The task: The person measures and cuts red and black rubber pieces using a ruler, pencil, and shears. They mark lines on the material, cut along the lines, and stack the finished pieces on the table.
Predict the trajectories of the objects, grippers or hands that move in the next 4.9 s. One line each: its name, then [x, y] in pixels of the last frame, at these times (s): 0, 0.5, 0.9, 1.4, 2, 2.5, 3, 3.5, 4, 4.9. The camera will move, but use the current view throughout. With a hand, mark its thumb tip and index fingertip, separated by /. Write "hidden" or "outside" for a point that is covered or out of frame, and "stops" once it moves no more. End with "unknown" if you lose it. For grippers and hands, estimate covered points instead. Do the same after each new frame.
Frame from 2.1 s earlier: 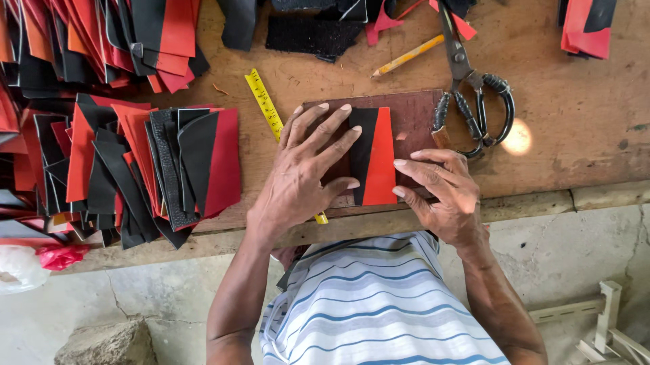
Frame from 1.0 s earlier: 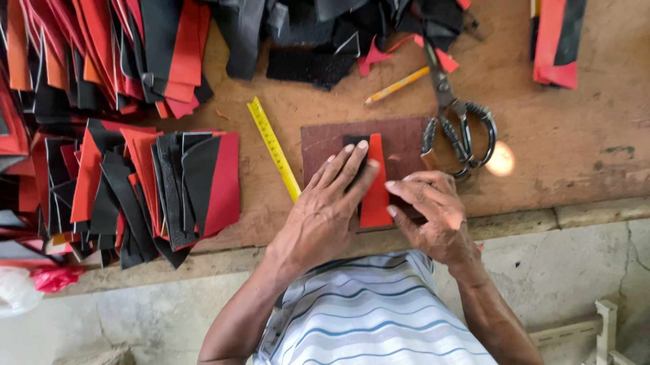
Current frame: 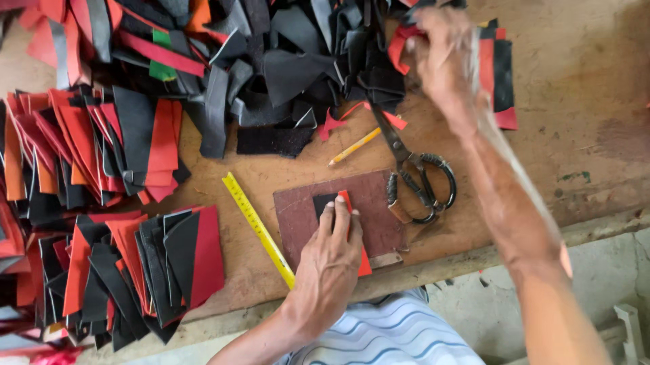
small red rectangular rubber scrap: [365, 112] [319, 179] [318, 190] [337, 126] [331, 90] [337, 94] [344, 99] [344, 99] [344, 99] [380, 63]
notched red rubber scrap: [329, 126] [329, 126] [329, 126] [329, 126] hidden hidden [343, 132] [354, 120] [371, 130] hidden
left hand: [342, 249]/[350, 206] [341, 260]/[346, 215] [340, 260]/[344, 212] [337, 261]/[344, 214] [339, 256]/[350, 212] [333, 216]/[340, 199] [301, 157]/[317, 123] [294, 119]/[309, 83] [304, 160]/[302, 132] [322, 167]/[316, 152]
right hand: [413, 36]/[416, 11] [333, 173]/[334, 166] [331, 180]/[332, 170] [363, 122]/[359, 110] [337, 134]/[340, 115] [330, 145]/[326, 119] [347, 128]/[338, 113] [363, 118]/[361, 112] [382, 121]/[377, 118] [388, 66]/[393, 56]

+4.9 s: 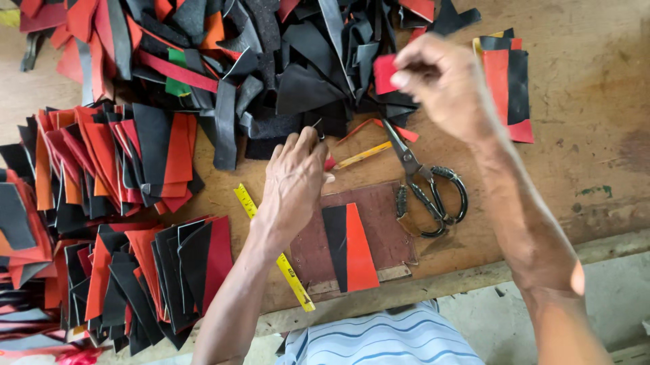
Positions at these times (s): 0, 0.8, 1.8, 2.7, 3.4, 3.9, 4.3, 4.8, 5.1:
thin orange-red rubber strip: [404, 133] [359, 121] hidden hidden hidden hidden hidden hidden hidden
left hand: [329, 174]/[324, 159] [335, 133]/[325, 119] [357, 91]/[362, 85] [368, 73]/[363, 72] [393, 73]/[403, 27] [354, 59]/[374, 21] [363, 58]/[370, 58] [395, 88]/[396, 48] [382, 84]/[393, 47]
right hand: [394, 75]/[400, 66] [379, 119]/[383, 114] [445, 115]/[448, 110] [475, 176]/[464, 155] [406, 120]/[388, 109] [405, 71]/[416, 19] [515, 26]/[492, 17] [443, 28]/[454, 4] [454, 28]/outside

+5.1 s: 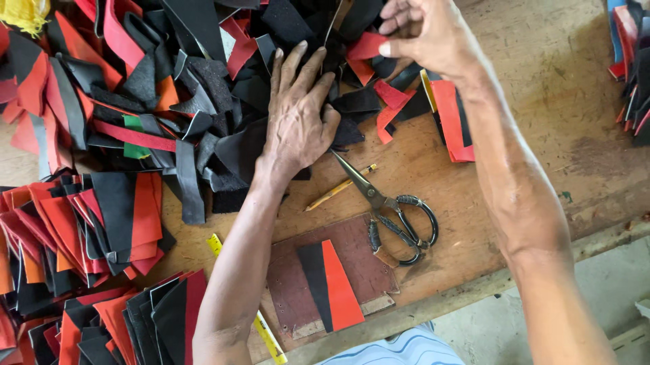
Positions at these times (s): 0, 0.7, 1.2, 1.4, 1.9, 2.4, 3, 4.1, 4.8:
red triangular rubber piece: hidden [408, 18] [436, 18] [414, 18] [340, 31] [340, 31] [340, 31] [365, 64] [399, 77]
left hand: [326, 110]/[329, 75] [397, 119]/[402, 91] [303, 68]/[283, 26] [279, 63]/[271, 26] [277, 64]/[271, 26] [282, 62]/[274, 24] [303, 79]/[308, 44] [302, 71]/[310, 44] [296, 105]/[305, 85]
right hand: [385, 49]/[385, 12] [435, 4]/outside [442, 3]/outside [427, 3]/outside [376, 60]/[380, 33] [402, 41]/[397, 35] [337, 30]/[348, 11] [377, 68]/[385, 48] [400, 93]/[412, 66]

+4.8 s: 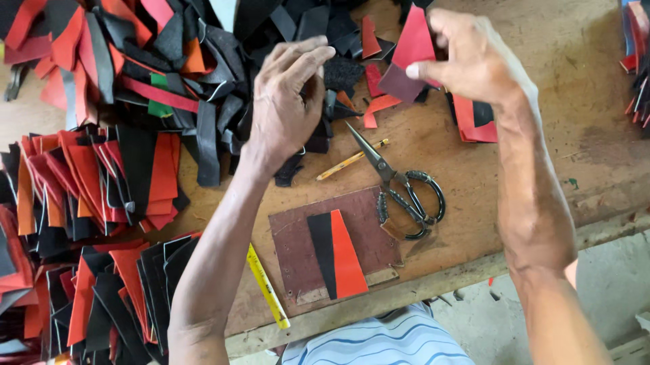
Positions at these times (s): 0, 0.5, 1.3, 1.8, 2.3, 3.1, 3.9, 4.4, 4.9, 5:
red triangular rubber piece: [414, 43] [375, 84] [364, 102] [403, 87] [371, 118] stops
maroon square rubber scrap: [400, 84] [352, 117] [317, 143] [324, 146] [325, 148] [350, 108] [330, 116] stops
black five-sided rubber scrap: hidden hidden hidden hidden hidden [365, 131] [304, 181] [297, 184] [305, 180] [307, 175]
left hand: [316, 69]/[327, 48] [333, 114]/[338, 99] [300, 154]/[300, 140] [304, 160]/[306, 146] [309, 167]/[308, 148] [348, 143]/[336, 112] [288, 179]/[282, 167] [279, 177]/[269, 156] [269, 183]/[262, 173] [285, 216]/[284, 206]
right hand: [413, 71]/[425, 45] [385, 87]/[376, 75] [379, 100]/[377, 89] [403, 96]/[413, 64] [367, 50]/[376, 26] [377, 119]/[378, 98] [321, 174]/[301, 170] [314, 193]/[296, 172] [306, 179]/[295, 166] [309, 174]/[303, 160]

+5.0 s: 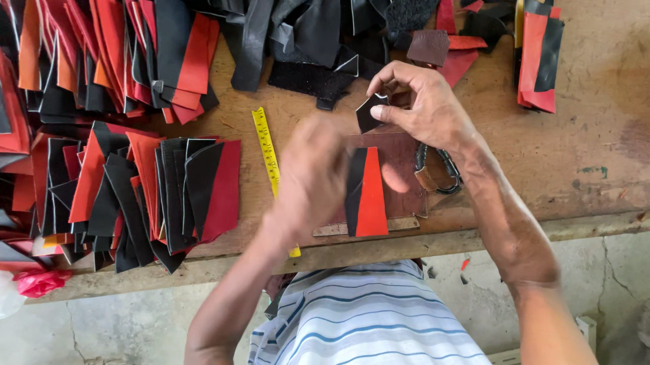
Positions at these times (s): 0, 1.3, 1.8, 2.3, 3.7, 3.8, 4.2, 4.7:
black five-sided rubber scrap: [370, 114] [368, 117] [372, 121] [373, 133] [364, 139] [363, 140] [363, 143] [412, 123]
left hand: [342, 151]/[348, 139] [359, 211]/[371, 169] [360, 136]/[350, 131] [353, 131]/[346, 118] [349, 141]/[346, 118] [348, 142]/[344, 118] [349, 144]/[343, 119] [365, 116]/[361, 94]
right hand: [373, 113]/[371, 94] [379, 120]/[392, 103] [382, 129]/[374, 116] [381, 136]/[369, 125] [377, 127]/[371, 111] [375, 129]/[370, 112] [375, 130]/[369, 114] [419, 119]/[412, 111]

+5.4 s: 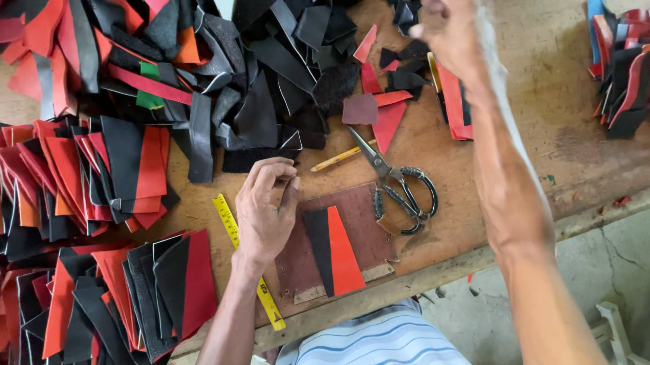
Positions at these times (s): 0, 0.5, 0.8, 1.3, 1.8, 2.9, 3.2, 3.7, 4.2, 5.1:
black rectangular rubber piece: hidden [397, 23] [347, 131] [294, 178] [302, 186] [299, 198] stops
left hand: [296, 179]/[290, 172] [288, 175]/[282, 167] [294, 177]/[291, 159] [301, 183]/[280, 161] [342, 258]/[323, 220] [349, 261]/[331, 218] [350, 264]/[332, 218] [334, 257]/[328, 214] [340, 255]/[318, 209] [241, 289]/[229, 279]
right hand: [414, 30]/[425, 5] [420, 19]/[430, 12] [367, 125]/[355, 98] [313, 173]/[298, 161] [311, 175]/[300, 167] [303, 189]/[294, 179] [308, 177]/[291, 175] [331, 130]/[325, 124] [350, 162]/[341, 142] [321, 197]/[318, 187]

